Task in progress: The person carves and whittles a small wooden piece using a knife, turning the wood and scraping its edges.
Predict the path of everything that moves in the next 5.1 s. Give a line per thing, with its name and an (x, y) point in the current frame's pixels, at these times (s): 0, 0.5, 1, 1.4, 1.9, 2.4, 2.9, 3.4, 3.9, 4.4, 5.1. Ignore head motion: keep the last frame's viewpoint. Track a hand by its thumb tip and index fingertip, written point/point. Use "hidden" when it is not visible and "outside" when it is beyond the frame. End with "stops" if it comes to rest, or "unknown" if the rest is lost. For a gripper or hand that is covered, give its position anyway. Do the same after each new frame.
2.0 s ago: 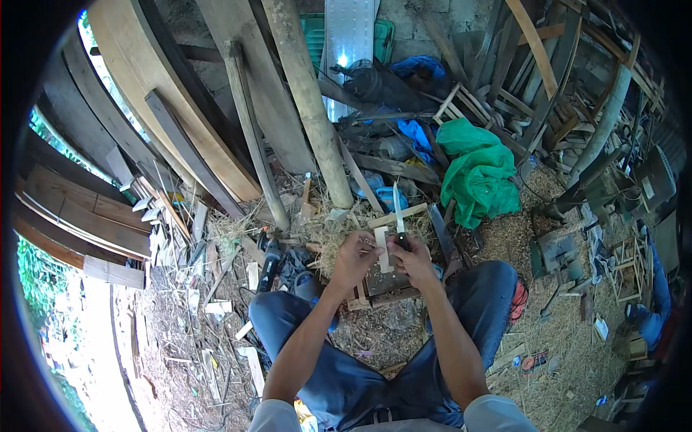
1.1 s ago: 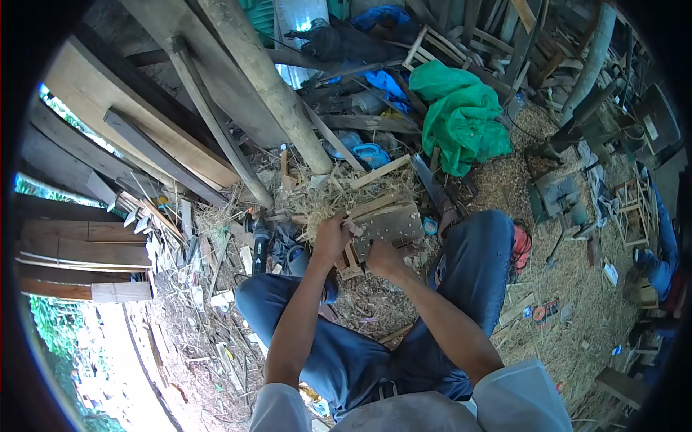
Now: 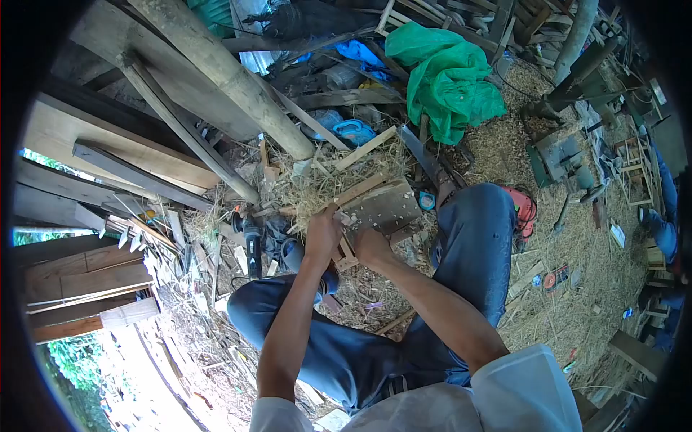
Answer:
small notched wooden piece: (345, 219) (345, 216) (342, 217) (345, 218) (345, 216) (347, 220) (344, 216) (333, 217) (272, 243) (283, 248) (259, 238)
black-handled knife: hidden hidden hidden hidden hidden hidden (352, 250) (364, 210) (298, 191) (281, 206) (279, 208)
left hand: (338, 217)/(338, 211) (338, 219)/(339, 208) (338, 217)/(338, 207) (337, 221)/(337, 210) (338, 220)/(339, 208) (340, 222)/(341, 209) (338, 220)/(340, 209) (326, 215)/(321, 205) (258, 254)/(266, 234) (265, 250)/(275, 233) (249, 237)/(257, 228)
right hand: (359, 241)/(363, 238) (359, 238)/(363, 236) (355, 236)/(361, 234) (360, 244)/(364, 238) (351, 230)/(359, 228) (356, 238)/(358, 235) (359, 241)/(365, 232) (359, 219)/(362, 216) (309, 248)/(310, 237) (309, 254)/(318, 251) (298, 253)/(301, 251)

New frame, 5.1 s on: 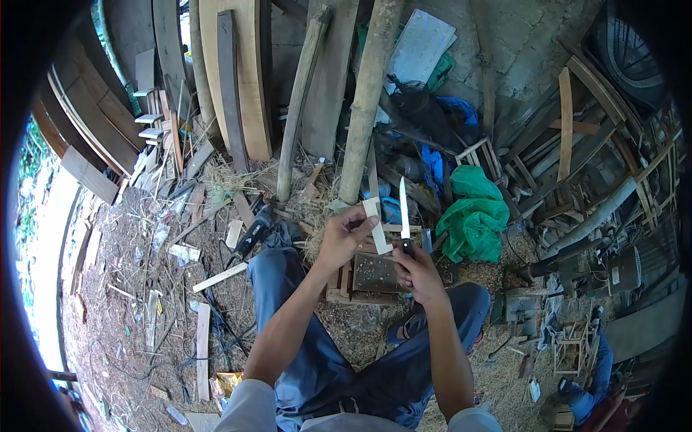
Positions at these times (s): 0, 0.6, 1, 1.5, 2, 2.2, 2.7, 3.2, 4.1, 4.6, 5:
small notched wooden piece: (377, 226) (384, 230) (385, 228) (377, 216) (377, 218) (380, 218) (384, 222) (393, 227) (396, 231) stops
black-handled knife: (405, 219) (414, 215) (422, 211) (412, 218) (419, 216) (422, 214) (426, 215) (436, 211) (429, 217) (435, 216) (428, 217)
left hand: (375, 220)/(377, 220) (384, 235)/(387, 220) (384, 228)/(389, 220) (372, 213)/(377, 207) (375, 216)/(380, 206) (377, 218)/(380, 208) (379, 225)/(381, 214) (386, 241)/(395, 211) (393, 241)/(395, 223) stops
right hand: (397, 250)/(392, 251) (403, 241)/(397, 237) (411, 233)/(406, 230) (396, 243)/(396, 242) (400, 237)/(401, 236) (407, 232)/(405, 239) (408, 236)/(407, 230) (413, 234)/(417, 219) (412, 239)/(416, 223) (418, 238)/(421, 222) (412, 241)/(415, 225)

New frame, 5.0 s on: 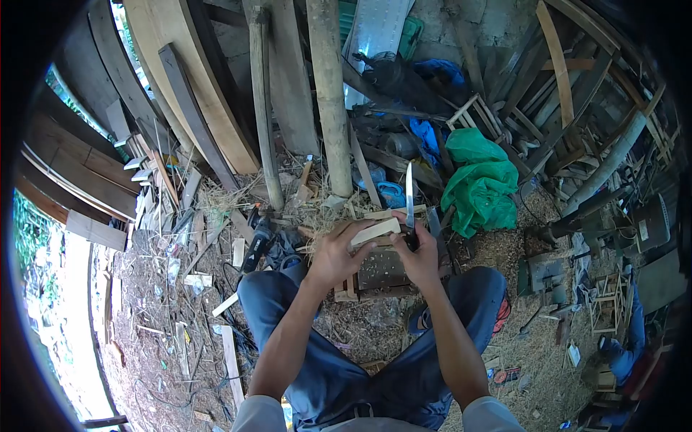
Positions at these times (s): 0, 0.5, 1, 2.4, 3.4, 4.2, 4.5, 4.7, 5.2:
small notched wooden piece: (375, 231) (361, 259) (359, 265) (361, 260) (364, 251) (361, 268) (361, 265) stops
black-handled knife: (410, 206) (383, 253) (370, 266) (363, 255) (384, 240) (366, 286) (365, 280) stops
left hand: (372, 244)/(371, 222) (357, 264)/(356, 260) (349, 273)/(349, 268) (352, 269)/(353, 263) (365, 253)/(362, 247) (362, 266)/(362, 253) stops
right hand: (396, 238)/(397, 218) (387, 266)/(391, 269) (373, 276)/(380, 282) (368, 269)/(373, 273) (372, 263)/(381, 257) (377, 296)/(381, 289) (375, 291)/(378, 285) (374, 288)/(377, 281) (373, 284)/(375, 279)

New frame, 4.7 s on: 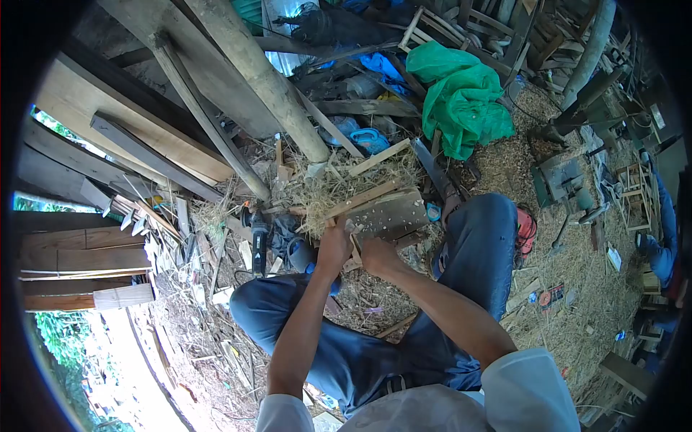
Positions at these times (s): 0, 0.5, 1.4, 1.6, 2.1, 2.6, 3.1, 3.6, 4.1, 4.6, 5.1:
small notched wooden piece: (348, 229) (351, 228) (355, 236) (352, 228) (351, 227) (350, 225) (325, 192) (315, 194) (323, 195) (327, 191) (329, 199)
black-handled knife: (357, 246) (357, 246) (356, 248) (357, 246) (359, 248) (359, 246) (356, 174) (314, 203) (329, 184) (321, 197) (338, 180)
left hand: (348, 233)/(344, 218) (348, 234)/(347, 219) (348, 235)/(347, 211) (346, 236)/(345, 212) (344, 233)/(346, 216) (346, 227)/(345, 218) (319, 192)/(326, 190) (304, 198)/(317, 185) (311, 195)/(328, 187) (314, 193)/(331, 199) (316, 201)/(334, 207)
right hand: (369, 252)/(372, 243) (368, 247)/(370, 241) (361, 244)/(365, 239) (367, 253)/(371, 246) (370, 252)/(372, 246) (368, 245)/(373, 241) (355, 202)/(363, 206) (340, 205)/(325, 159) (346, 184)/(330, 147) (344, 197)/(332, 159) (348, 181)/(340, 142)

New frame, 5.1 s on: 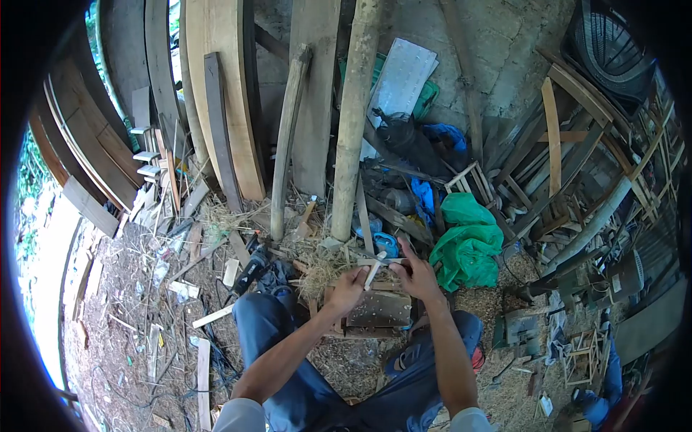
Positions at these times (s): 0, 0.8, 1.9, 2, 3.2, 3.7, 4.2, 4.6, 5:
small notched wooden piece: (374, 270) (364, 256) (363, 268) (365, 269) (370, 276) (374, 272) (377, 275) (376, 276) (377, 270)
black-handled knife: (387, 261) (391, 254) (366, 270) (361, 277) (379, 265) (385, 264) (381, 272) (392, 268) (405, 250)
left hand: (366, 267)/(373, 277) (362, 256)/(365, 253) (359, 257)/(366, 265) (362, 257)/(368, 266) (362, 266)/(369, 274) (371, 272)/(370, 253) (374, 277)/(378, 260) (375, 278)/(380, 266) (376, 271)/(378, 255)
right hand: (394, 266)/(403, 239) (384, 271)/(385, 267) (378, 280)/(382, 254) (373, 285)/(385, 252) (385, 275)/(393, 245) (389, 269)/(395, 246) (387, 278)/(396, 243) (389, 272)/(401, 241) (395, 265)/(390, 256)

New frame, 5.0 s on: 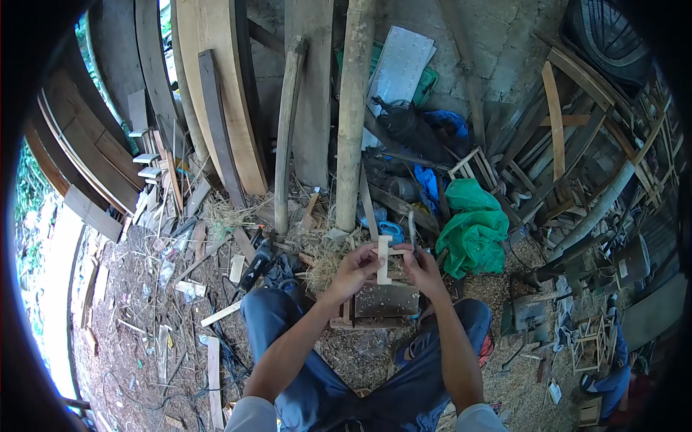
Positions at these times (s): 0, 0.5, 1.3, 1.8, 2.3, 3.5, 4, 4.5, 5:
small notched wooden piece: (384, 259) (380, 269) (383, 260) (387, 249) (364, 254) (377, 269) (380, 273) (377, 272) (372, 257)
black-handled knife: (412, 238) (417, 237) (420, 236) (431, 230) (385, 262) (376, 264) (376, 267) (386, 264) (402, 255)
left hand: (383, 261)/(384, 245) (382, 261)/(387, 259) (388, 268)/(380, 257) (370, 249)/(363, 236) (358, 241)/(363, 236) (373, 256)/(378, 259) (378, 258)/(383, 261) (372, 258)/(375, 257) (369, 250)/(362, 233)
right hand: (402, 254)/(397, 245) (399, 255)/(398, 253) (399, 257)/(400, 251) (411, 251)/(409, 244) (390, 264)/(388, 262) (386, 269)/(390, 267) (388, 272)/(394, 272) (388, 265)/(390, 270) (397, 258)/(396, 258)

